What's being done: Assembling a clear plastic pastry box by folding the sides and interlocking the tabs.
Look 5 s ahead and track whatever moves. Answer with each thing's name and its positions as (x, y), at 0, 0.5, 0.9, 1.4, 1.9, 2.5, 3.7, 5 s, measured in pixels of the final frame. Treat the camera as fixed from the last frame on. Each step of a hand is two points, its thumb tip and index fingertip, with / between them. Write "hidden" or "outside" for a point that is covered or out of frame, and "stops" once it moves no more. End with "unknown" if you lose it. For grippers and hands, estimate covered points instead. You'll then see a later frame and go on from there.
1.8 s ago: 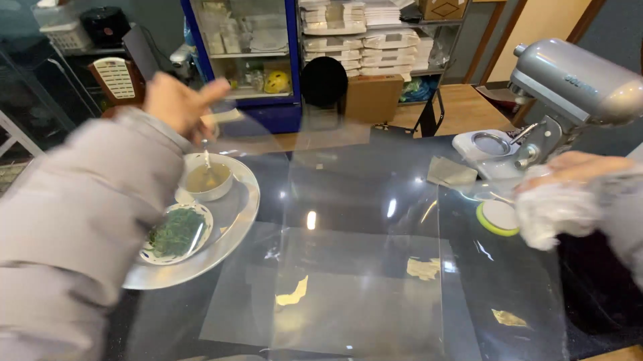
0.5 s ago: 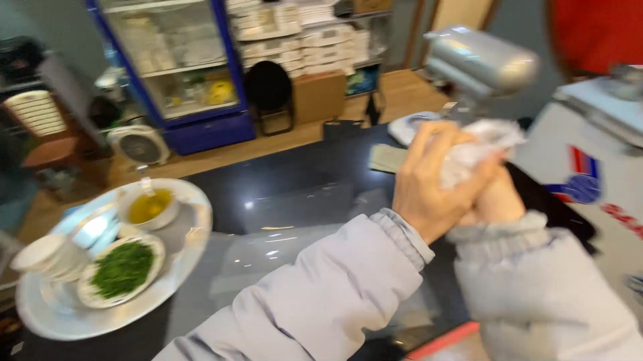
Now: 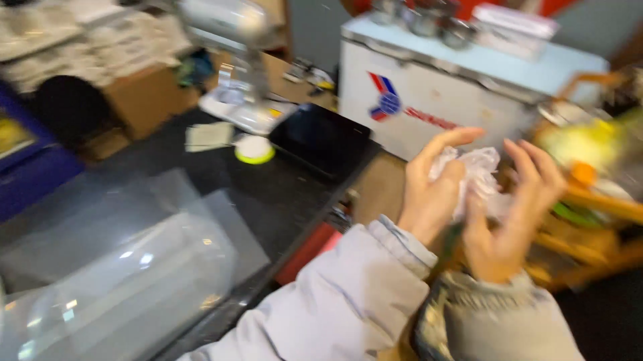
clear plastic pastry box sheet: (121, 281) (121, 281) (121, 281) (121, 281) (121, 281) (166, 272) (160, 260) (165, 259)
crumpled white tissue: (472, 178) (565, 277) outside hidden hidden hidden hidden hidden
left hand: (454, 174)/(479, 136) (564, 232)/(535, 249) outside (287, 117)/(307, 116) (32, 160)/(47, 159) (128, 191)/(135, 198) (119, 189)/(126, 192) (119, 192)/(130, 190)
right hand: (476, 187)/(510, 144) (591, 310)/(603, 256) outside (510, 198)/(505, 195) (163, 154)/(165, 153) (138, 186)/(132, 181) (126, 182)/(128, 183) (141, 190)/(137, 185)

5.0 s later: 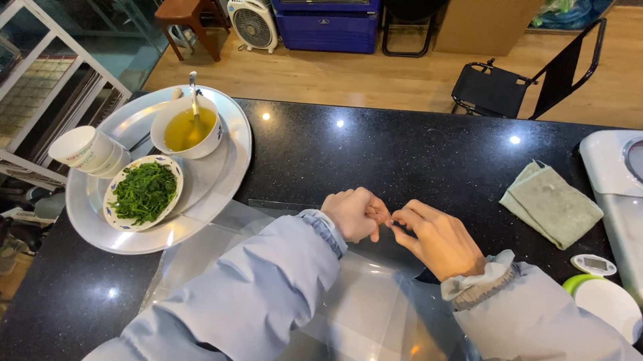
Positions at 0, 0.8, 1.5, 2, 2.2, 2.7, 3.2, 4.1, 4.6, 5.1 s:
clear plastic pastry box sheet: (337, 311) (338, 313) (320, 325) stops
left hand: (373, 221)/(384, 225) (377, 217)/(382, 227) outside unknown
right hand: (394, 233)/(395, 221) (418, 236)/(422, 226) outside unknown

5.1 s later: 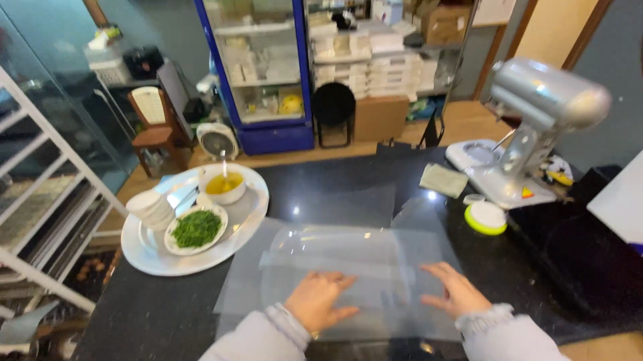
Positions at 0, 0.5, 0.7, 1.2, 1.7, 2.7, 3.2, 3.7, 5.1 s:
left hand: (357, 310)/(355, 278) (316, 285)/(311, 288) (332, 291)/(330, 287) (407, 321)/(403, 296) outside outside outside (635, 283)/(637, 281) (385, 296)/(384, 294)
right hand: (421, 301)/(420, 269) (418, 284)/(419, 291) (416, 280)/(416, 292) (464, 254)/(450, 248) outside outside outside outside (403, 297)/(395, 294)

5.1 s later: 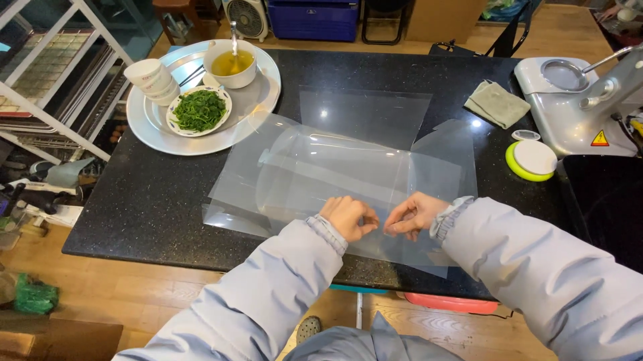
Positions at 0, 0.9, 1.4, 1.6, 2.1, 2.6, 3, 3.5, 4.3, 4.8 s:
clear plastic pastry box sheet: (337, 180) (340, 183) (341, 183) (387, 180) (387, 180) (387, 180) (387, 180) (387, 180) (387, 180) (340, 194)
left hand: (373, 227)/(373, 224) (376, 232)/(377, 229) (382, 236)/(381, 234) (456, 253)/(460, 233) outside outside outside outside (415, 256)/(415, 249) (453, 269)/(443, 269)
right hand: (393, 232)/(386, 227) (391, 236)/(393, 241) (418, 220)/(416, 227) (488, 217)/(485, 220) outside outside outside outside (460, 266)/(457, 262) (469, 275)/(461, 275)

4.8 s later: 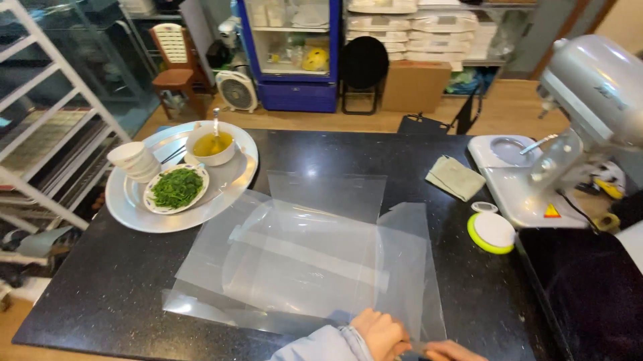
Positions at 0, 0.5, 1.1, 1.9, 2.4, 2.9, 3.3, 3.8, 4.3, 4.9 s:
clear plastic pastry box sheet: (306, 261) (311, 261) (324, 248) (328, 256) (329, 257) (318, 252) (320, 251) (314, 255) (313, 254) (310, 270)
left hand: (410, 347)/(403, 346) (407, 344)/(407, 347) (225, 274)/(216, 259) (181, 297)/(185, 293) (184, 295)/(187, 294) (188, 291)/(191, 287) (279, 293)/(288, 272) (296, 339)/(302, 339) (350, 290)/(347, 285) (379, 181)/(373, 185)
right hand: (428, 352)/(421, 352) (435, 339)/(422, 344) (363, 315)/(361, 304) (384, 286)/(391, 297) (380, 299)/(387, 305) (366, 303)/(370, 307) (364, 298)/(367, 301) (394, 359)/(395, 353) (475, 190)/(467, 193) (381, 210)/(380, 199)

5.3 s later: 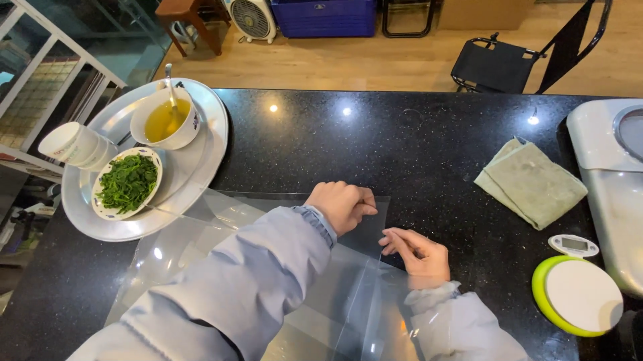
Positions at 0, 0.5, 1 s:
clear plastic pastry box sheet: (291, 301) (292, 300) (283, 311)
right hand: (392, 235)/(383, 231) (386, 263)/(386, 247) (387, 279)/(385, 256)

